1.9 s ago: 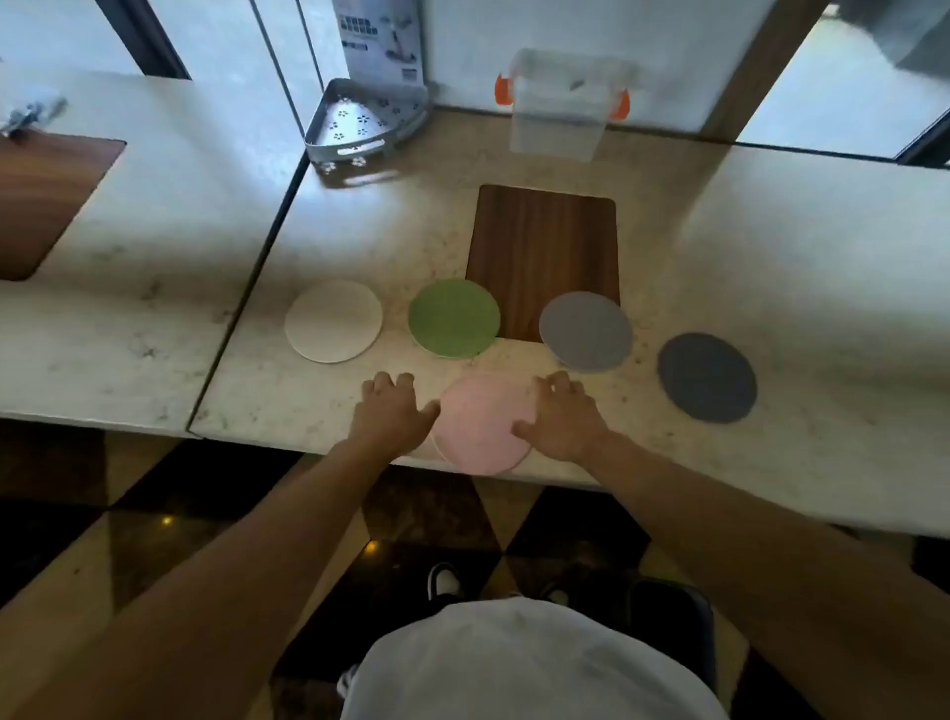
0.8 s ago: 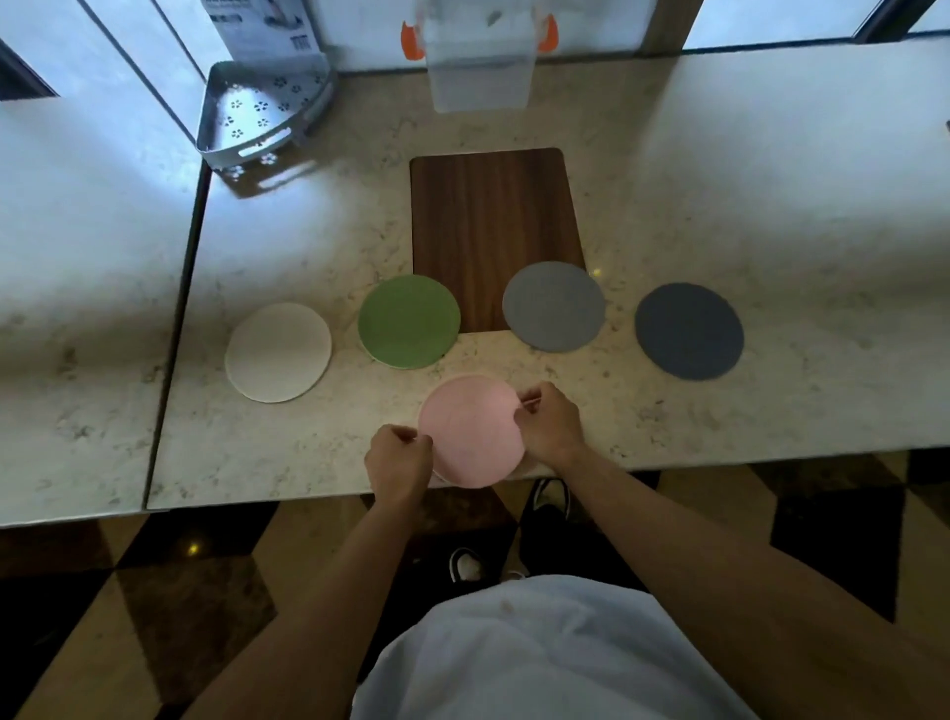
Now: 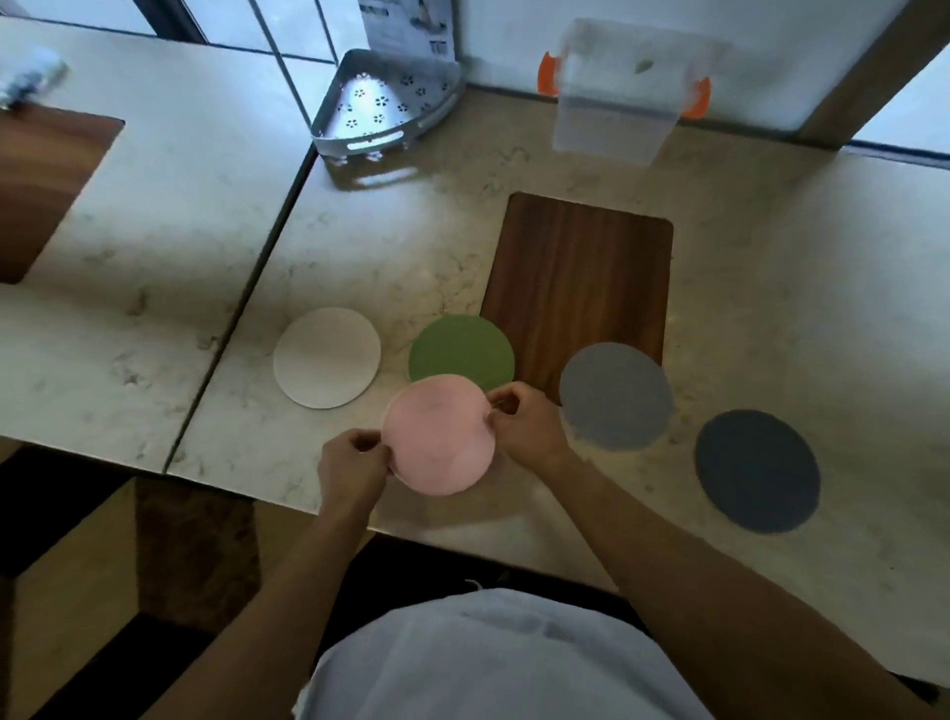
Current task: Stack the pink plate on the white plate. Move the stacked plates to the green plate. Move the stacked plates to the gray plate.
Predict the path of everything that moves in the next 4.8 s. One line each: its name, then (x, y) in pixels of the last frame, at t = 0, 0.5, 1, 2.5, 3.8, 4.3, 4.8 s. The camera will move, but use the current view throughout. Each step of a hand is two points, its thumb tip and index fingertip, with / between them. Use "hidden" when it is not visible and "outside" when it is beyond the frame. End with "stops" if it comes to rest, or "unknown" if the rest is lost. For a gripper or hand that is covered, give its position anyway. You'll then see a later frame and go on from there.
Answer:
pink round plate: (439, 435) (327, 361) (316, 355) (428, 349) (461, 360) (595, 374) (617, 390)
left hand: (388, 451)/(390, 437) (280, 371)/(286, 360) (265, 360)/(276, 356) (374, 346)/(392, 331) (423, 347)/(426, 354) (556, 350)/(546, 339) (575, 366)/(578, 361)
right hand: (488, 410)/(484, 400) (378, 343)/(381, 334) (369, 341)/(371, 334) (480, 337)/(486, 332) (513, 356)/(516, 357) (650, 383)/(639, 393) (674, 394)/(673, 399)

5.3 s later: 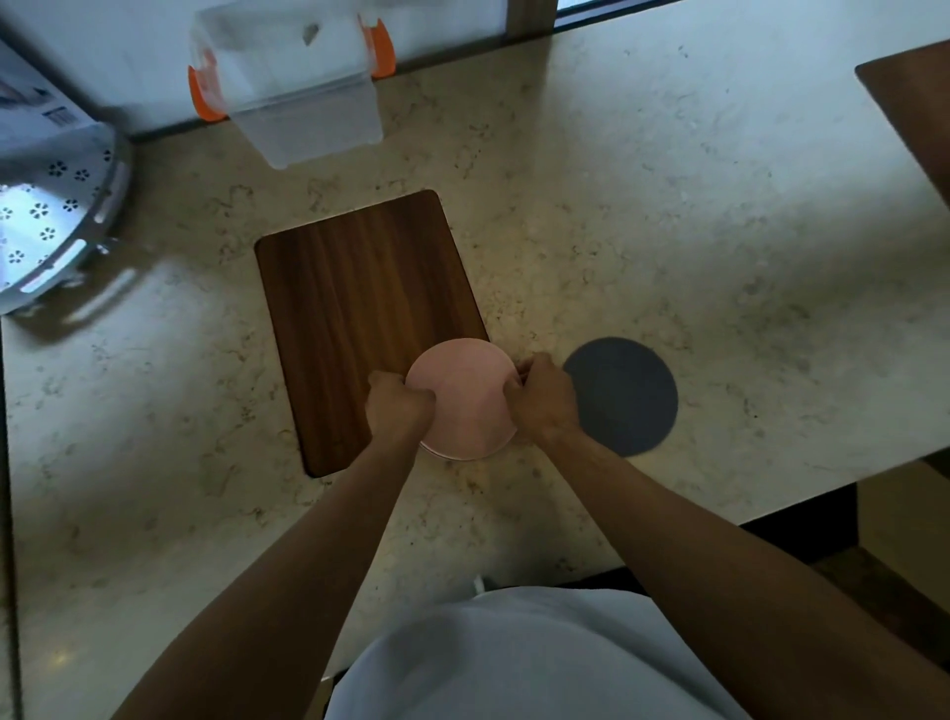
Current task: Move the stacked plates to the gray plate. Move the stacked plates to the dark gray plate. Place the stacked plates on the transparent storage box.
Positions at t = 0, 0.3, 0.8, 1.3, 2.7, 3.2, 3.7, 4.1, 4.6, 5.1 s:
pink round plate: (463, 399) (473, 395) (609, 389) (618, 394) (484, 369) (342, 261) (249, 2) (260, 6) (272, 31) (278, 40)
left hand: (423, 398)/(405, 387) (428, 382)/(426, 374) (567, 374)/(556, 362) (581, 377)/(574, 369) (424, 359)/(430, 369) (276, 246)/(281, 249) (184, 30)/(186, 5) (197, 20)/(204, 7) (208, 50)/(214, 31) (216, 65)/(218, 47)
right hand: (513, 378)/(521, 375) (527, 374)/(526, 369) (662, 378)/(661, 375) (677, 387)/(673, 384) (526, 342)/(524, 333) (382, 218)/(382, 212) outside outside (314, 5)/(307, 2) (320, 10)/(316, 5)

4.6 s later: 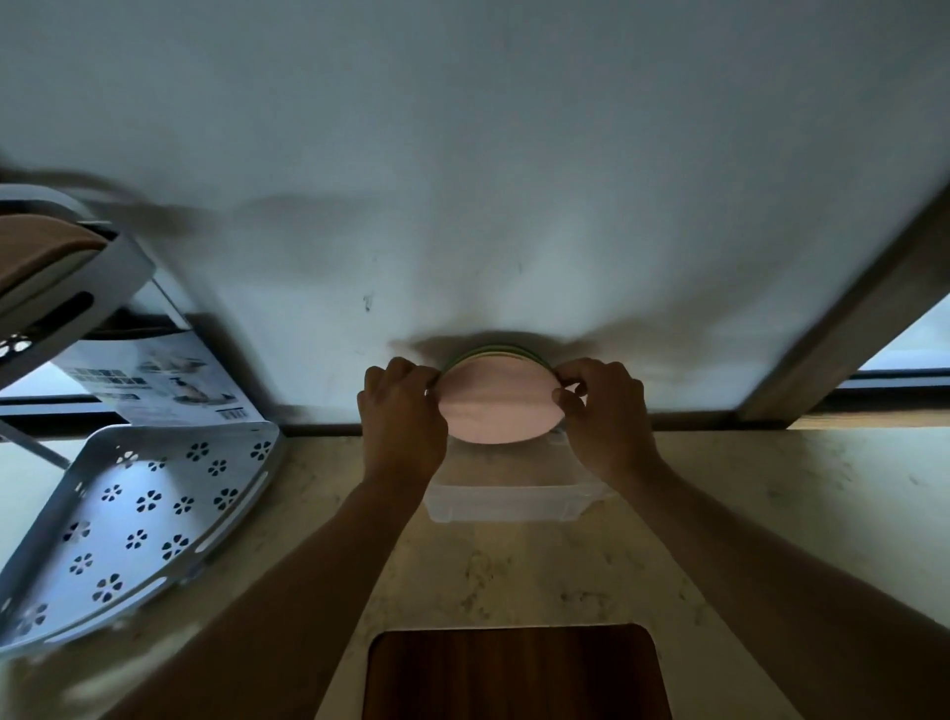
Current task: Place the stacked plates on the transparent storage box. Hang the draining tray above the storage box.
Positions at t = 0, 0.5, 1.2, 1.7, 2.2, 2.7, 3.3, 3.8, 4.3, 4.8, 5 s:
pink draining tray with hanging tab: (33, 249) (33, 249) (33, 249) (33, 249) (33, 249) (33, 249) (30, 284) (116, 281) (488, 451) (515, 375) (501, 374)
left hand: (420, 399)/(435, 380) (422, 411)/(431, 391) (428, 394)/(428, 368) (438, 379)/(421, 357) (297, 396)/(282, 362) outside outside unknown
right hand: (558, 384)/(550, 378) (561, 386)/(554, 377) (559, 382)/(559, 368) (544, 398)/(555, 365) (390, 388)/(411, 359) outside/(6, 453) outside unknown

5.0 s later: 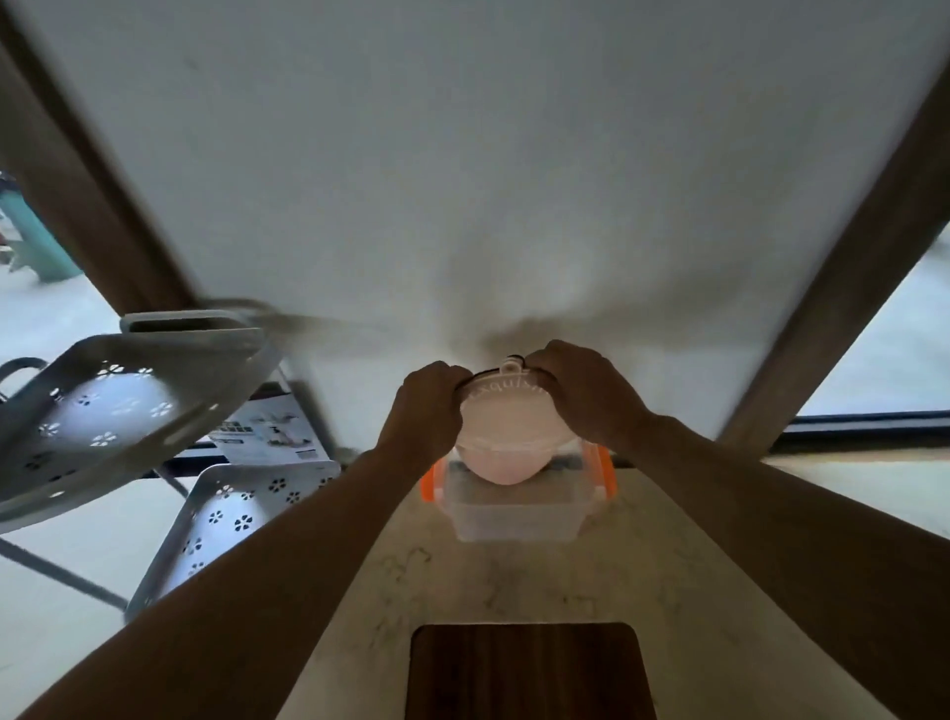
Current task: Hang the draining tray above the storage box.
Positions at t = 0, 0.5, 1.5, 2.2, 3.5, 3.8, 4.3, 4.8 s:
pink draining tray with hanging tab: (511, 422) (511, 453) (514, 445) (515, 435) (514, 441) stops
left hand: (456, 388)/(473, 390) (463, 419)/(480, 403) (472, 421)/(474, 409) (474, 428)/(470, 407) (471, 424)/(475, 404) (469, 425)/(474, 402) (471, 428)/(472, 408) (488, 435)/(473, 410)
right hand: (539, 369)/(526, 367) (532, 408)/(518, 396) (548, 423)/(552, 411) (549, 420)/(551, 402) (552, 426)/(550, 412) (554, 424)/(549, 405) (552, 422)/(548, 403) (534, 438)/(545, 405)

